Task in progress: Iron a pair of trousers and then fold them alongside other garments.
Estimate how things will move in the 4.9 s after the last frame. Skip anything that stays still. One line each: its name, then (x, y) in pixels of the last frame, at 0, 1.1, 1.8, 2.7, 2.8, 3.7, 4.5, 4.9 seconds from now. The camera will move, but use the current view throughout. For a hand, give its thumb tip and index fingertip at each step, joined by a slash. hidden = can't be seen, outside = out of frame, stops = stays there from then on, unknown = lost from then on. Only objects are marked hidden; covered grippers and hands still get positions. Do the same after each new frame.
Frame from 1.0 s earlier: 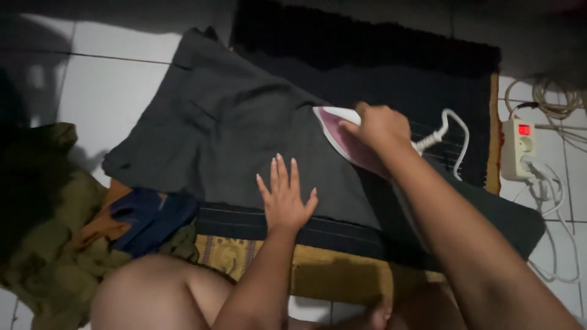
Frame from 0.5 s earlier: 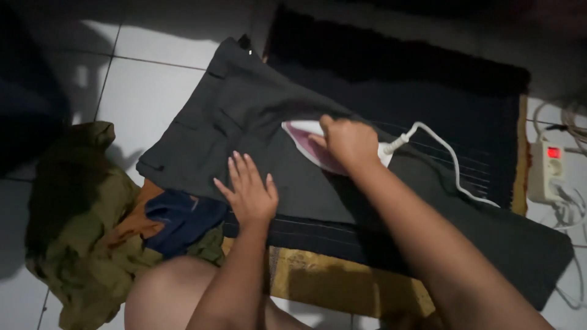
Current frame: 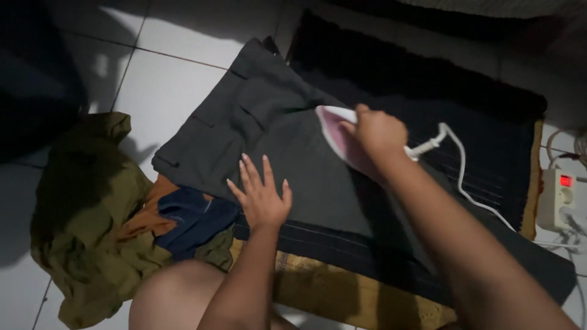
pink and white iron: (360, 142) (301, 96) (323, 104) (343, 144) (339, 131) (439, 200) (296, 182) (335, 201)
left hand: (283, 181)/(262, 156) (291, 182)/(262, 155) (289, 184)/(262, 155) (285, 184)/(260, 158) (284, 184)/(261, 157) (283, 181)/(261, 154) (203, 135)/(188, 131) (208, 129)/(181, 138)
right hand: (343, 125)/(362, 118) (281, 66)/(301, 63) (303, 81)/(323, 79) (327, 126)/(350, 124) (323, 111)/(347, 109) (430, 182)/(450, 181) (270, 188)/(286, 173) (312, 212)/(330, 196)

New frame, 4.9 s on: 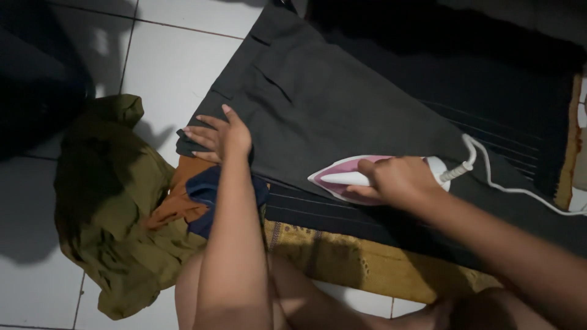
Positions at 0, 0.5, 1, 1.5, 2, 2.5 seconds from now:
pink and white iron: (371, 179) (375, 192) (484, 214) (460, 169) (485, 183) (535, 188)
left hand: (224, 105)/(195, 116) (225, 104)/(194, 112) (254, 119)/(213, 103) (354, 149)/(336, 119) (352, 148)/(338, 119) (388, 154)/(373, 124)
right hand: (348, 192)/(365, 173) (350, 200)/(364, 180) (462, 211)/(481, 199) (446, 144)/(468, 144) (477, 160)/(495, 158) (542, 168)/(556, 179)

